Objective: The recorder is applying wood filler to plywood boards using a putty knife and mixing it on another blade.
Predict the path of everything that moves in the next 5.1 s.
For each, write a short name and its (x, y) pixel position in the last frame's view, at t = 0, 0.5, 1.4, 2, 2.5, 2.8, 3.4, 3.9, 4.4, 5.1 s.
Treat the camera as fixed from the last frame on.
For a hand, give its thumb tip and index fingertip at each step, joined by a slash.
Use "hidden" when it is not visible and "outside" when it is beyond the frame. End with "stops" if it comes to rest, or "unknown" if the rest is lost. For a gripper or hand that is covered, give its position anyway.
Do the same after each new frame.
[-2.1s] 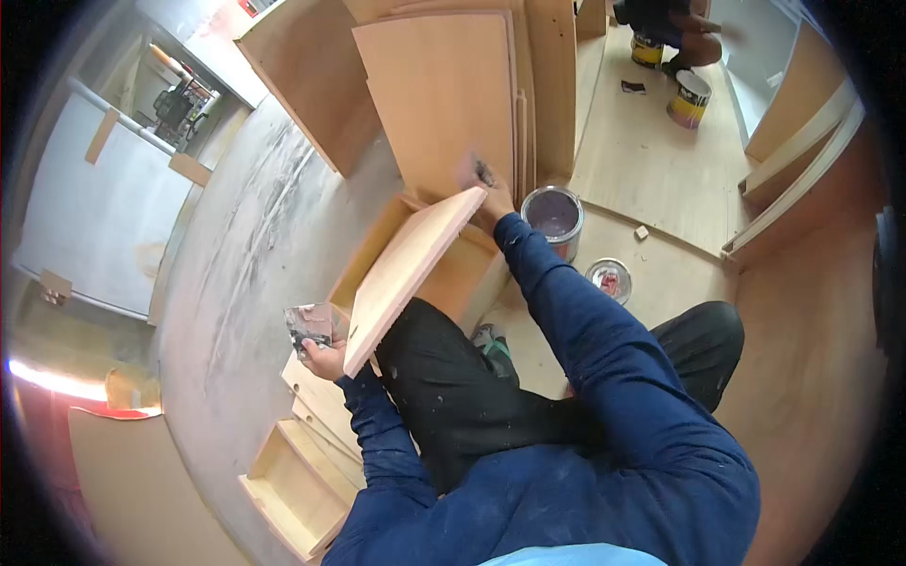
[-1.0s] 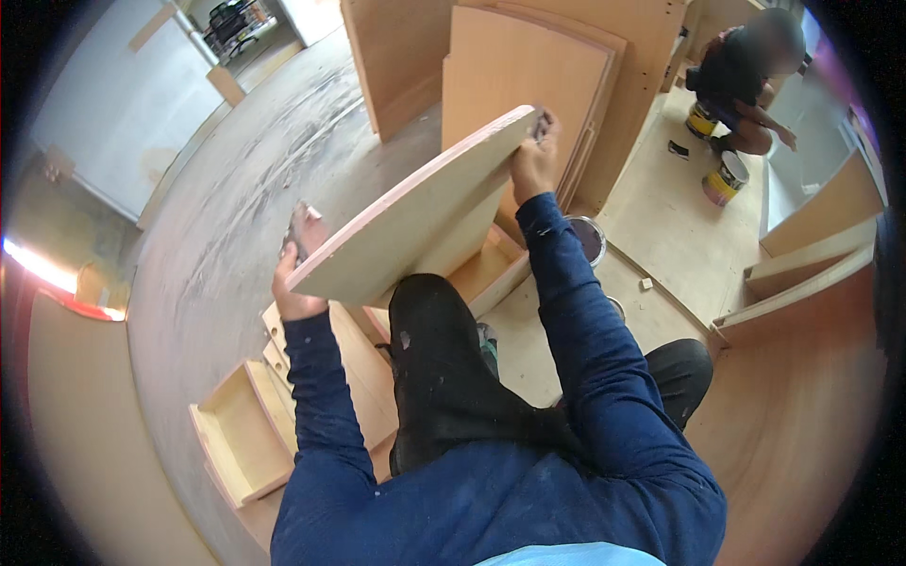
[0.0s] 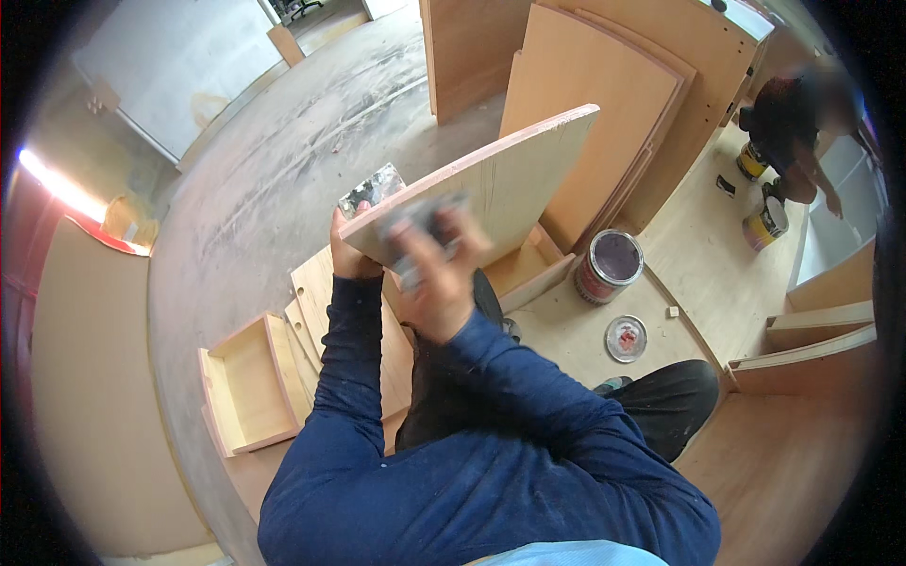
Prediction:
plywood board with pink filled edges: (488, 191) (459, 195) (464, 184) (461, 194) (490, 182) stops
wide black-stained metal blade: (371, 191) (382, 190) (368, 191) (295, 212) (264, 294) (469, 257) (469, 231) (300, 167) (363, 148) (376, 145)
gray metal putty scraper: (422, 238) (511, 168) (516, 139) (540, 255) (560, 329) (568, 263) (536, 255) (571, 131) (564, 109) (571, 135)
left hand: (363, 203)/(363, 196) (396, 207)/(386, 191) (387, 209)/(382, 189) (313, 215)/(301, 201) (260, 298)/(225, 267) (454, 269)/(439, 243) (449, 248)/(425, 225) (279, 183)/(253, 175) (342, 148)/(340, 137) (354, 144)/(347, 131)
right hand: (401, 258)/(412, 220) (518, 204)/(517, 153) (547, 146)/(547, 107) (557, 250)/(558, 250) (555, 316)/(565, 313) (571, 270)/(570, 264) (548, 302)/(515, 274) (569, 162)/(579, 121) (557, 137)/(569, 102) (565, 137)/(577, 105)

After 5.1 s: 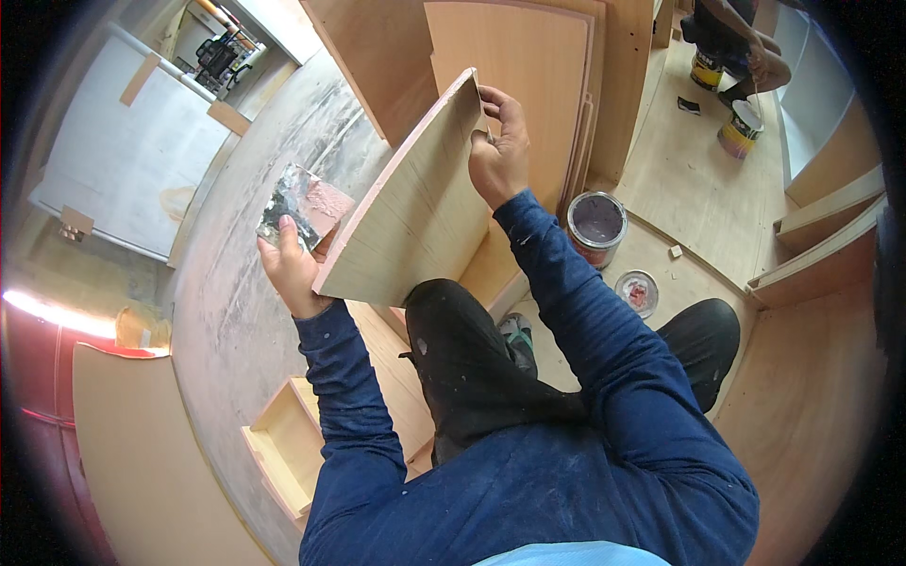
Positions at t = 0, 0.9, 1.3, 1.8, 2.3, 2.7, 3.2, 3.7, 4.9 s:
plywood board with pink filled edges: (418, 209) (423, 290) stops
wide black-stained metal blade: (304, 209) (311, 219) (338, 236) (406, 249) (393, 253) (457, 232) (546, 218) (534, 225) (555, 274)
gray metal putty scraper: (484, 125) (480, 163) (504, 212) (528, 231) (510, 228) (584, 274) (602, 268) (651, 248) (619, 258)
left hand: (283, 217)/(275, 207) (285, 245)/(258, 228) (309, 271)/(276, 253) (391, 280)/(330, 258) (370, 283)/(322, 255) (440, 255)/(388, 231) (533, 231)/(505, 210) (531, 246)/(500, 222) (549, 273)/(533, 254)
right hand: (479, 129)/(478, 92) (486, 179)/(474, 143) (507, 227)/(496, 193) (536, 247)/(540, 208) (519, 235)/(511, 207) (592, 288)/(582, 246) (581, 302)/(588, 273) (627, 278)/(638, 248) (604, 294)/(605, 264)

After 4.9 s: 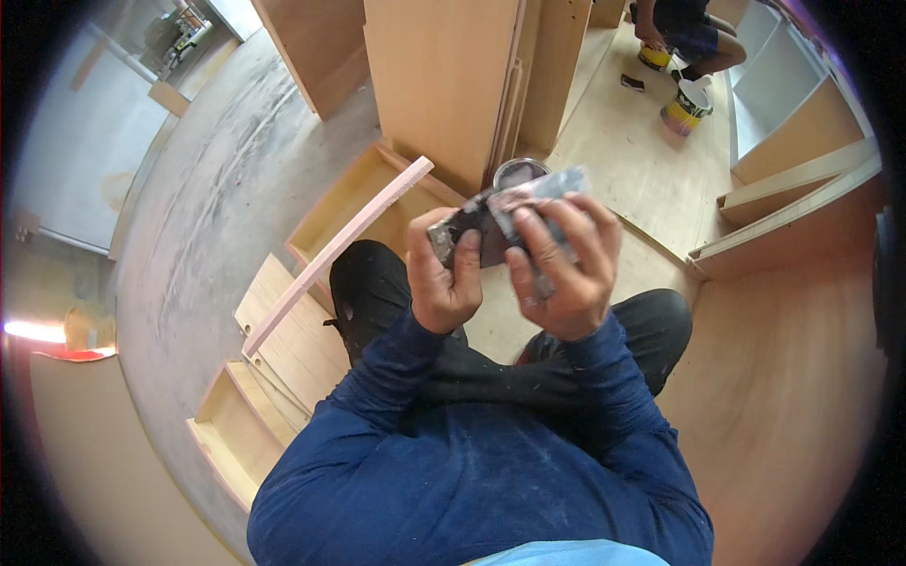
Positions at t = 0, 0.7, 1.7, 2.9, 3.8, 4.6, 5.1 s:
wide black-stained metal blade: (471, 233) (505, 239) (499, 266) (533, 271) (526, 260) (463, 248) (384, 361)
gray metal putty scraper: (538, 212) (557, 288) (552, 266) (571, 294) (649, 58) (519, 209) (532, 249)
left hand: (465, 232)/(447, 213) (508, 251)/(490, 210) (495, 268)/(464, 254) (515, 274)/(507, 256) (505, 256)/(498, 244) (446, 247)/(437, 234) (356, 367)/(369, 356)
right hand: (523, 252)/(521, 218) (575, 269)/(559, 267) (552, 272)/(554, 255) (570, 286)/(568, 278) (604, 90)/(619, 73) (532, 213)/(523, 206) (545, 246)/(534, 223)

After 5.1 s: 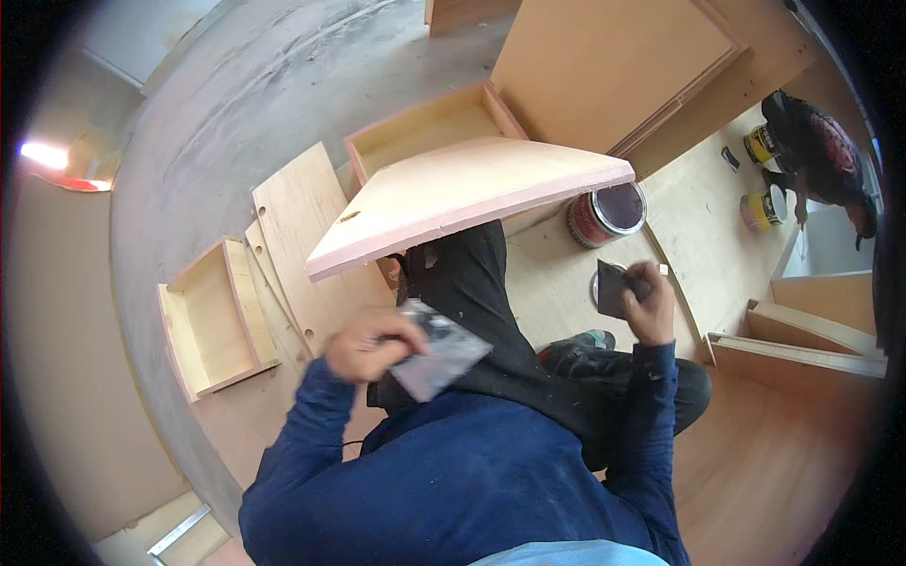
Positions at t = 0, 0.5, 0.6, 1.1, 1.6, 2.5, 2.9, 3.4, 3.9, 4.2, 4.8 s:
plywood board with pink filled edges: (460, 191) (459, 185) (448, 188) (474, 70) (472, 112) (473, 228) (427, 235) stops
wide black-stained metal blade: (436, 350) (318, 187) (326, 191) (314, 54) (393, 39) (583, 50) (600, 162) (563, 172) (551, 200) (542, 194) (550, 183)
gray metal putty scraper: (616, 289) (589, 227) (583, 226) (576, 198) (564, 349) (487, 351) (595, 411) (676, 272) (610, 297) (599, 322) (599, 373)
left hand: (402, 344)/(421, 337) (335, 226)/(327, 202) (343, 221)/(333, 197) (330, 63)/(327, 48) unknown
right hand: (629, 292)/(630, 265) (587, 173)/(590, 150) (572, 168)/(573, 140) (580, 151)/(582, 148) (548, 263)/(524, 259) (505, 307)/(484, 328) (588, 359)/(564, 351) (682, 280)/(690, 254) (620, 329)/(605, 310) (587, 367)/(580, 338) (585, 406)/(581, 389)

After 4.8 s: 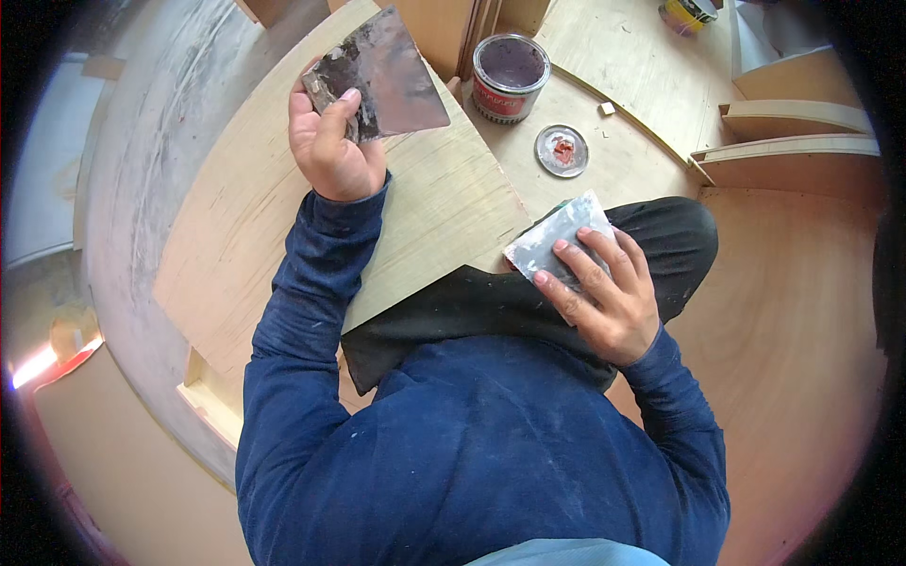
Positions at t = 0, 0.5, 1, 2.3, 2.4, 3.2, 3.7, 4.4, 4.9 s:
wide black-stained metal blade: (378, 81) (378, 82) (363, 78) (365, 69) (365, 70) (369, 65) (456, 98) (487, 104) (398, 78)
gray metal putty scraper: (562, 248) (516, 164) (510, 90) (445, 49) (439, 51) (480, 59) outside (420, 37) (546, 14)
left hand: (346, 98)/(326, 56) (342, 99)/(327, 58) (335, 97)/(313, 68) (351, 79)/(328, 57) (351, 80)/(329, 57) (362, 76)/(326, 60) (442, 103)/(412, 74) (469, 118)/(454, 75) (390, 92)/(360, 74)
right hand: (568, 292)/(547, 276) (519, 215)/(497, 187) (545, 134)/(501, 102) (480, 60)/(442, 26) (474, 69)/(430, 36) (522, 96)/(483, 75) outside (397, 26)/(401, 14) (549, 11)/(543, 5)

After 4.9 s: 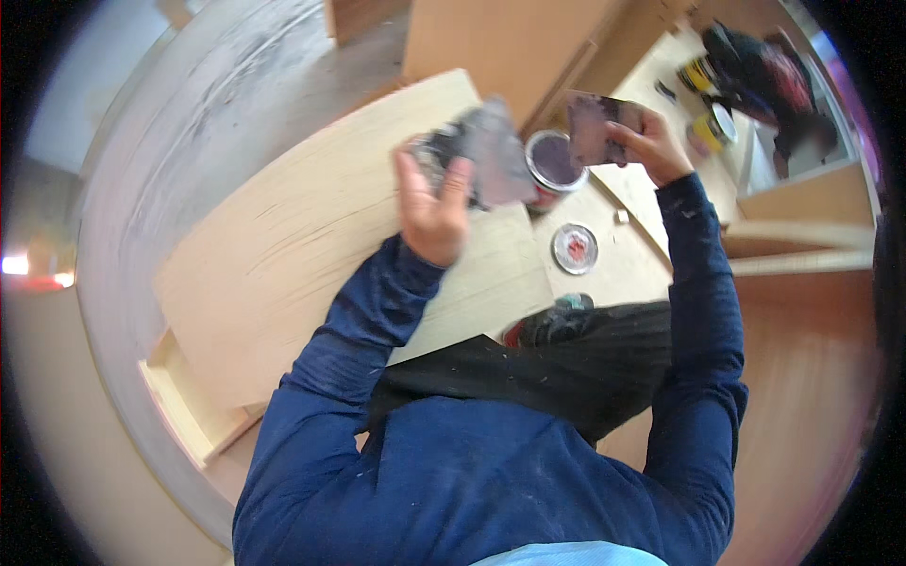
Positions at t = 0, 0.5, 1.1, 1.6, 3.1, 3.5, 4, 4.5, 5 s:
wide black-stained metal blade: (474, 158) (462, 158) (472, 156) (489, 147) (484, 130) (486, 141) (518, 144) (510, 140) (506, 142)
gray metal putty scraper: (602, 129) (556, 162) (558, 162) (560, 163) (559, 166) (596, 158) (585, 174) (560, 170) (595, 175)
left hand: (464, 169)/(441, 142) (438, 167)/(415, 133) (451, 152)/(428, 123) (465, 149)/(450, 122) (456, 134)/(441, 107) (463, 138)/(453, 115) (500, 140)/(496, 112) (500, 143)/(486, 109) (492, 149)/(478, 112)
right hand: (606, 128)/(600, 119) (567, 162)/(565, 154) (539, 189)/(535, 186) (572, 161)/(569, 155) (579, 170)/(575, 164) (600, 165)/(604, 158) (602, 185)/(614, 172) (569, 211)/(556, 185) (608, 200)/(597, 180)

